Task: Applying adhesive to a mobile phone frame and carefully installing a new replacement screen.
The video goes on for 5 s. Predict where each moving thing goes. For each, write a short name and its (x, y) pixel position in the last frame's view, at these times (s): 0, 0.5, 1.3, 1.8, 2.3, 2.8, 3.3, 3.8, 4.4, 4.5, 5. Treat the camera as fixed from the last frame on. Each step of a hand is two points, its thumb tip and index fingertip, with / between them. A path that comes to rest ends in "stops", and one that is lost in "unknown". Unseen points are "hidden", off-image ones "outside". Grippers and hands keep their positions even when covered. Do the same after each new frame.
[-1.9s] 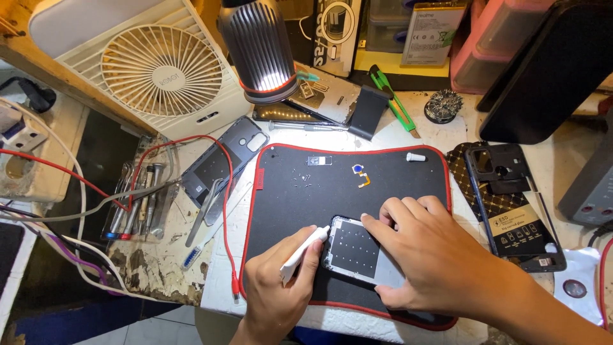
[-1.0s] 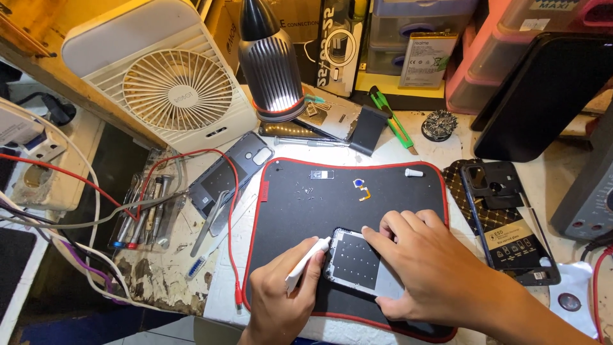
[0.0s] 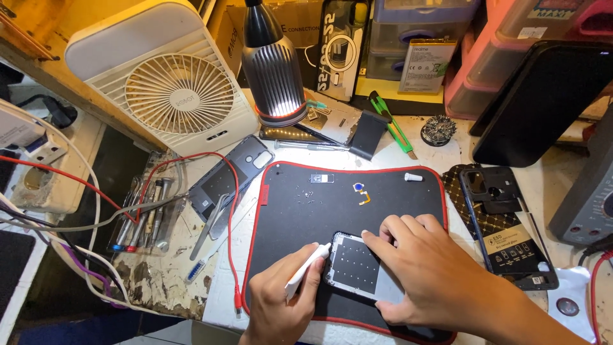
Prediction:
white adhesive tube: (306, 269) (279, 269) (313, 280) (316, 278) (317, 279) (316, 281) (292, 280) (266, 274) (303, 275) (306, 275) (310, 272)
left hand: (318, 262)/(316, 247) (292, 256)/(297, 243) (324, 274)/(319, 256) (328, 273)/(323, 256) (328, 273)/(325, 257) (328, 275)/(324, 258) (305, 268)/(303, 256) (278, 261)/(285, 246) (315, 268)/(316, 252) (318, 270)/(315, 251) (322, 265)/(318, 249)

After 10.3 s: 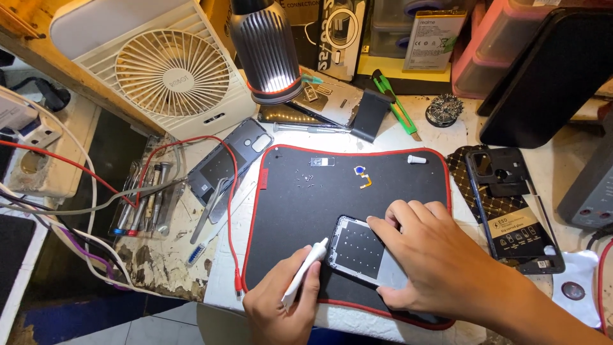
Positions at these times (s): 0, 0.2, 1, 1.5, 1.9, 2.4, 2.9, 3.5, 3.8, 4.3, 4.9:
white adhesive tube: (304, 271) (312, 271) (317, 267) (318, 270) (317, 272) (317, 273) (316, 273) (315, 276) (315, 277) (314, 280) (313, 282)
left hand: (316, 265)/(309, 249) (324, 268)/(316, 248) (326, 263)/(320, 246) (327, 265)/(322, 249) (327, 266)/(321, 251) (326, 268)/(319, 253) (324, 268)/(319, 254) (324, 272)/(317, 257) (324, 274)/(318, 256) (323, 276)/(318, 260) (321, 277)/(317, 262)

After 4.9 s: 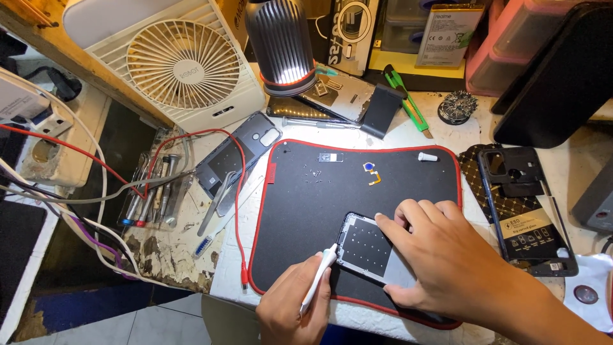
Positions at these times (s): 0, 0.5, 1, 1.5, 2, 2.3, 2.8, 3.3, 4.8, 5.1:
white adhesive tube: (318, 277) (317, 278) (319, 278) (319, 280) (317, 286) (319, 289) (320, 292) (320, 298) (313, 271) (288, 235)
silver and black phone frame: (394, 257) (393, 258) (395, 257) (394, 257) (393, 259) (393, 260) (388, 263) (385, 274) (382, 241) (351, 250)
left hand: (327, 271)/(323, 257) (325, 274)/(322, 258) (326, 272)/(321, 258) (325, 275)/(321, 261) (324, 281)/(320, 266) (326, 285)/(321, 270) (329, 287)/(322, 273) (328, 288)/(321, 280) (318, 268)/(341, 247) (297, 232)/(314, 220)
right hand: (388, 293)/(380, 224) (388, 293)/(381, 223) (389, 293)/(382, 224) (390, 297)/(384, 226) (388, 297)/(383, 224) (391, 295)/(380, 221) (387, 294)/(379, 221) (387, 264)/(374, 235) (360, 259)/(398, 169) (388, 253)/(406, 177)

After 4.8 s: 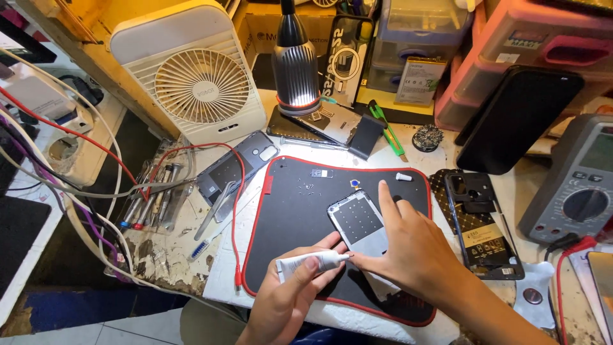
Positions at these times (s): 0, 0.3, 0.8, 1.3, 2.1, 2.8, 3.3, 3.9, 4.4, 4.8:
white adhesive tube: (310, 264) (290, 230) (303, 210) (296, 215) (309, 214) (309, 212) (310, 199) (336, 203) (344, 202) (344, 201)
silver and black phone frame: (368, 245) (343, 247) (345, 249) (345, 249) (348, 247) (348, 244) stops
left hand: (316, 258)/(335, 244) (300, 227)/(313, 219) (314, 212)/(327, 206) (301, 224)/(294, 215) (313, 216)/(308, 193) (313, 214)/(308, 191) (310, 205)/(317, 193) (339, 206)/(339, 201) (345, 202)/(338, 214) (344, 203)/(344, 207)
right hand: (349, 260)/(382, 182) (375, 249)/(389, 188) (398, 278)/(386, 247) (433, 249)/(428, 285) (411, 291)/(406, 267) (407, 286)/(407, 274) (370, 278)/(374, 260) (325, 263)/(344, 233) (331, 261)/(346, 235) (331, 261)/(346, 233)

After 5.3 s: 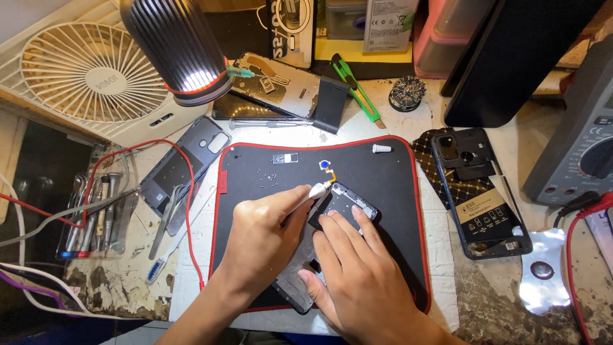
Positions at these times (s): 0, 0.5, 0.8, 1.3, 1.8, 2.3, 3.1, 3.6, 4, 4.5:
white adhesive tube: (307, 198) (309, 198) (309, 199) (309, 200) (310, 200) (262, 214) (245, 223) (250, 253) (216, 276) (169, 291)
silver and black phone frame: (319, 247) (317, 250) (319, 250) (319, 251) (318, 251) (322, 252) (316, 254) (308, 257) (273, 250) (234, 225)
left hand: (308, 199)/(307, 204) (307, 199)/(303, 211) (306, 201)/(301, 215) (305, 203)/(309, 205) (306, 202)/(306, 213) (270, 212)/(270, 205) (249, 224)/(265, 212) (249, 255)/(262, 246) (209, 270)/(222, 254) (172, 286)/(175, 270)
right hand: (302, 271)/(316, 238) (303, 275)/(316, 238) (303, 277)/(316, 238) (304, 276)/(316, 240) (304, 277)/(317, 241) (303, 276)/(317, 242) (394, 299)/(386, 243) (386, 289)/(379, 232) (313, 267)/(338, 169) (297, 180)/(282, 161)

